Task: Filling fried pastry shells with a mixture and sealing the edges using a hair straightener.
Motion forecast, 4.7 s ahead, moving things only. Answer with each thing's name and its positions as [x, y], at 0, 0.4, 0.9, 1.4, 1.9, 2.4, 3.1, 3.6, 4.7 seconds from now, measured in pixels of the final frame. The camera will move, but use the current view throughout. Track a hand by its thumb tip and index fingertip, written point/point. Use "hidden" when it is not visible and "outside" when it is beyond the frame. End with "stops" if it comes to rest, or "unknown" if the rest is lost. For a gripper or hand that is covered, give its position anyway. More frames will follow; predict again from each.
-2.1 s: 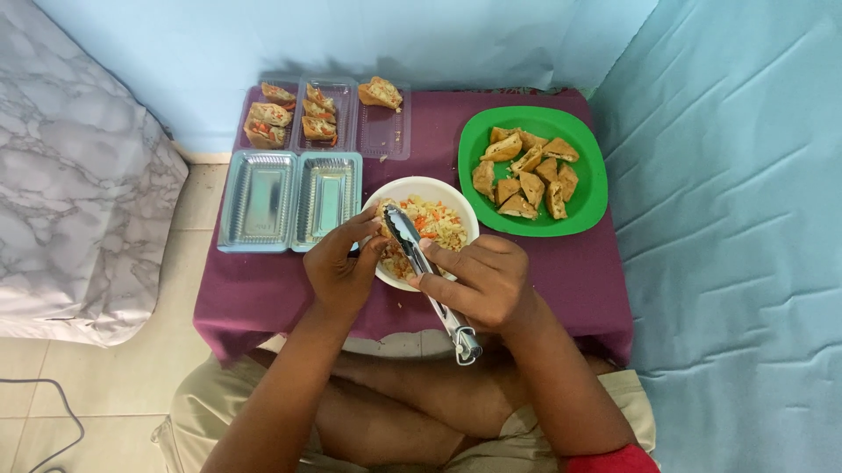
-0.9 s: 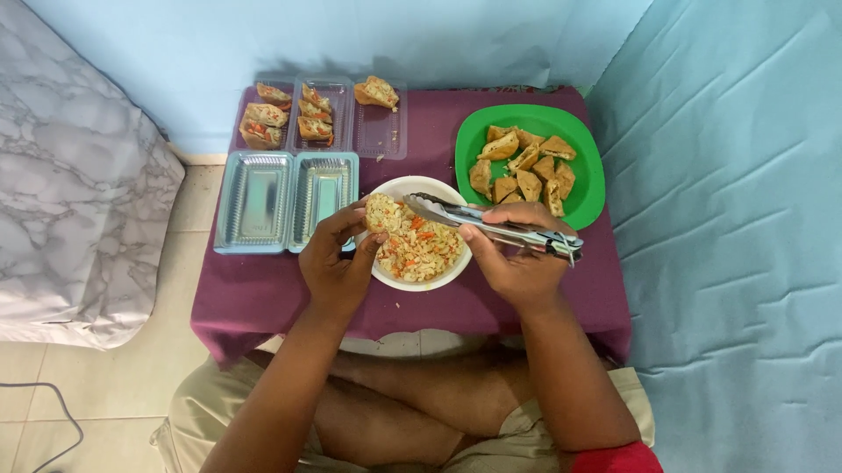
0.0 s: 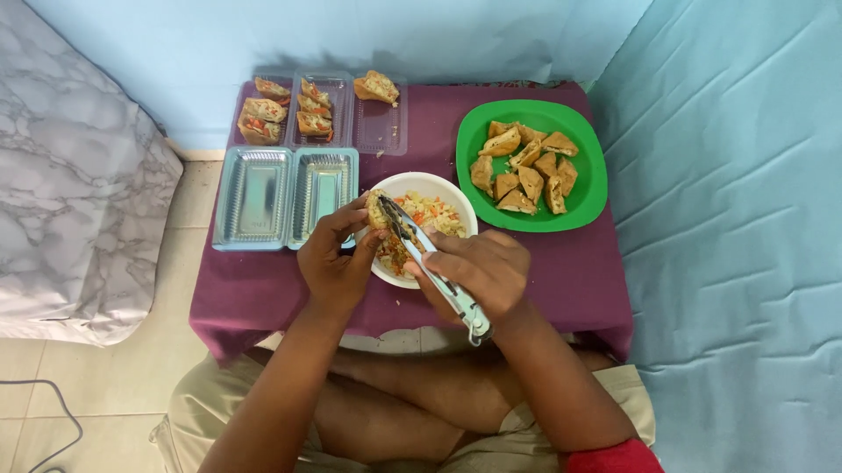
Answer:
metal tongs: [430, 261] [422, 266] [423, 269] [421, 272] [424, 276] [434, 281] [542, 222] [520, 216] [501, 223]
left hand: [385, 230]/[364, 211] [381, 230]/[370, 214] [385, 230]/[375, 213] [381, 227]/[375, 214] [382, 227]/[374, 215] [380, 225]/[373, 212] [372, 226]/[358, 202] [342, 219]/[345, 190] [384, 237]/[366, 209]
right hand: [421, 264]/[426, 262] [417, 268]/[420, 268] [419, 281]/[418, 272] [421, 284]/[415, 276] [432, 292]/[414, 279] [429, 294]/[426, 282] [516, 228]/[553, 217] [499, 224]/[529, 212] [481, 233]/[500, 215]

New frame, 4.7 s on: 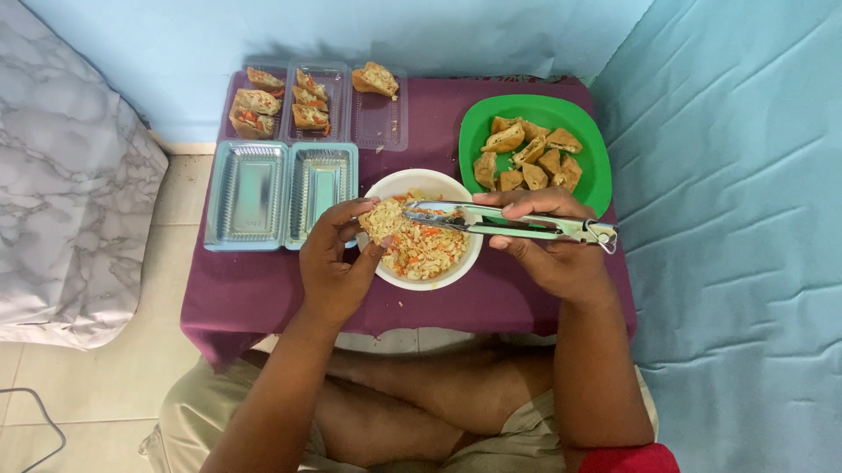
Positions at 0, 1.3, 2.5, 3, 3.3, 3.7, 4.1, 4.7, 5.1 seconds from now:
metal tongs: [508, 222] [503, 225] [509, 207] [506, 195] [506, 193] [501, 192] [496, 192] [521, 183] [510, 199]
stuffed fried pastry shell: [382, 219] [379, 221] [377, 222] [377, 222] [377, 222] [376, 223] [373, 222] stops
right hand: [487, 232]/[507, 214] [476, 235]/[496, 217] [494, 215]/[519, 201] [502, 190]/[521, 182] [510, 184]/[523, 181] [511, 179]/[523, 179] [512, 179]/[521, 179] [533, 171]/[545, 170] [505, 206]/[530, 186]

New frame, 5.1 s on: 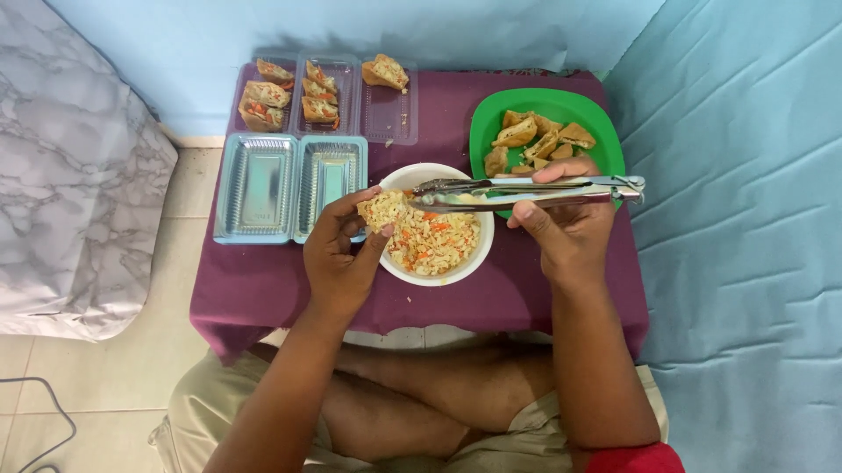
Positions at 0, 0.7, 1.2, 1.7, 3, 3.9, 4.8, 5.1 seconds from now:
metal tongs: [524, 193] [489, 193] [492, 195] [508, 193] [482, 225] [475, 216] [496, 218] [504, 217]
left hand: [391, 228]/[369, 195] [397, 233]/[375, 199] [399, 236]/[376, 204] [400, 234]/[374, 201] [394, 228]/[365, 199] [384, 225]/[352, 199] stops
right hand: [519, 201]/[544, 180] [505, 185]/[515, 180] [496, 189]/[509, 183] [514, 187]/[527, 182] [468, 239]/[478, 222] [457, 237]/[482, 192] [455, 227]/[500, 208] [460, 231]/[511, 204]

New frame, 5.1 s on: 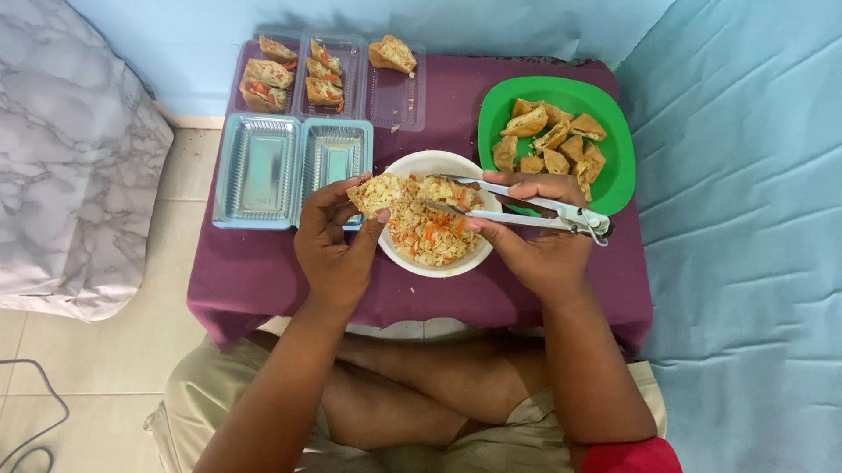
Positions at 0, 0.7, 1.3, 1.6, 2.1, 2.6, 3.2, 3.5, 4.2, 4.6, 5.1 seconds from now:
metal tongs: [513, 206] [479, 214] [513, 194] [543, 188] [489, 202] [533, 185] [522, 187] [529, 184] [502, 244] [460, 265] [457, 268]
stuffed fried pastry shell: [375, 196] [375, 196] [372, 195] [373, 196] [373, 195] [384, 200] [408, 207] [409, 207] [411, 209] [417, 212] [417, 214]
left hand: [385, 212]/[351, 184] [386, 213]/[349, 184] [384, 211]/[348, 185] [384, 212]/[347, 184] [386, 212]/[350, 185] [400, 217]/[365, 186] [415, 225]/[390, 194] [416, 225]/[389, 191] [410, 224]/[393, 198] [410, 221]/[414, 204] [409, 219]/[415, 203]
right hand: [467, 220]/[521, 193] [440, 225]/[475, 211] [472, 204]/[523, 185] [498, 194]/[555, 177] [447, 212]/[489, 191] [497, 186]/[543, 174] [504, 188]/[545, 173] [511, 187]/[553, 168] [452, 230]/[492, 237] [433, 247]/[452, 251] [432, 249]/[448, 254]

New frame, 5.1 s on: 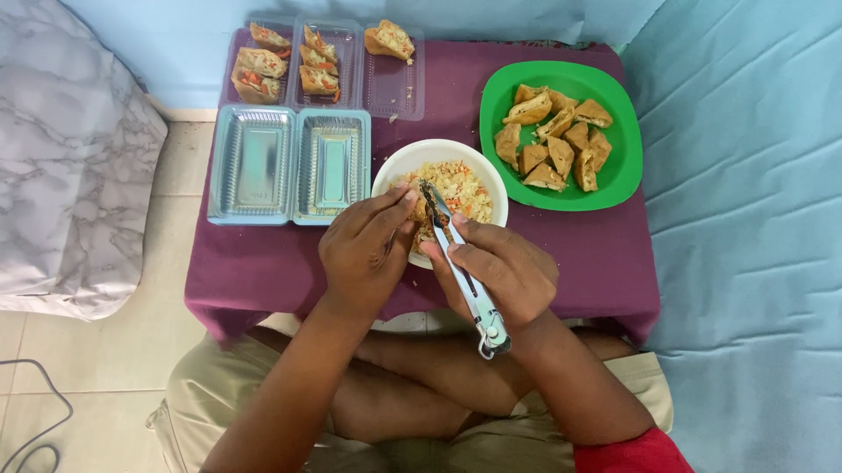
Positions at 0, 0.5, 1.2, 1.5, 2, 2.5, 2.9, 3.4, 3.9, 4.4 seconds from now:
metal tongs: [460, 263] [478, 278] [577, 207] [551, 214] [550, 226] [556, 211] [512, 231] [445, 264] [443, 254] [444, 252]
stuffed fried pastry shell: [418, 206] [415, 206] [397, 197] [398, 196] [399, 193] [398, 193] [403, 196] stops
left hand: [410, 211]/[417, 195] [410, 212]/[408, 189] [408, 216]/[378, 186] [412, 215]/[380, 188] [406, 209]/[376, 192] [406, 209]/[375, 194] [409, 210]/[384, 197] [400, 209]/[395, 200] [406, 212]/[406, 195] [406, 213]/[403, 196]
right hand: [435, 243]/[452, 249] [456, 262]/[470, 265] [545, 216]/[599, 200] [509, 225]/[559, 210] [503, 243]/[556, 221] [511, 218]/[559, 206] [462, 219]/[503, 226] [424, 251]/[441, 256] [428, 249]/[430, 244] [435, 249]/[434, 241]

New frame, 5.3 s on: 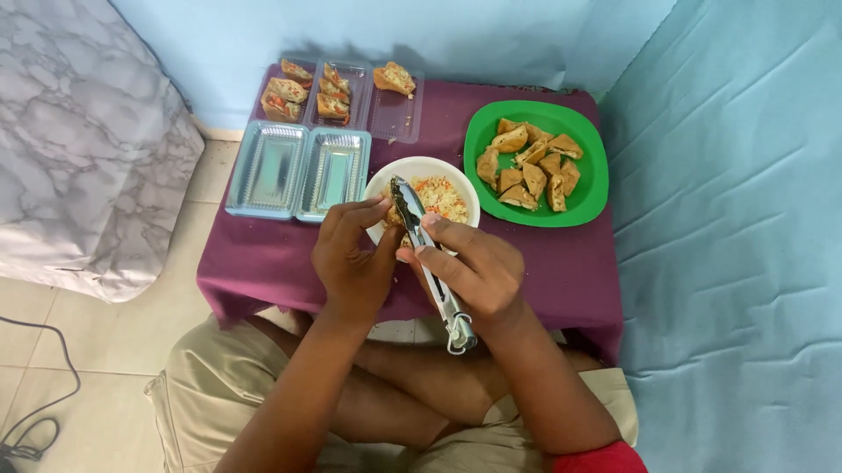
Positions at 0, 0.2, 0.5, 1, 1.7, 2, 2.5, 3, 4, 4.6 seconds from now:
metal tongs: [429, 259] [432, 263] [437, 275] [439, 284] [510, 227] [521, 197] [499, 203] [524, 187] [435, 276] [501, 197]
stuffed fried pastry shell: [395, 210] [396, 214] [397, 224] [394, 233] [401, 211] [396, 204] [387, 206] [392, 207] [393, 216] [401, 211]
left hand: [400, 217]/[389, 203] [402, 220]/[389, 207] [404, 234]/[391, 221] [403, 244]/[387, 231] [412, 227]/[387, 207] [401, 223]/[377, 199] [395, 223]/[366, 197] [398, 224]/[373, 202] [398, 222]/[388, 208] [399, 227]/[384, 205]
right hand: [416, 248]/[418, 251] [421, 259]/[418, 256] [422, 263]/[424, 266] [418, 271]/[427, 275] [470, 218]/[495, 219] [477, 219]/[524, 181] [469, 232]/[503, 180] [503, 197]/[544, 170] [415, 262]/[424, 270] [482, 187]/[513, 188]

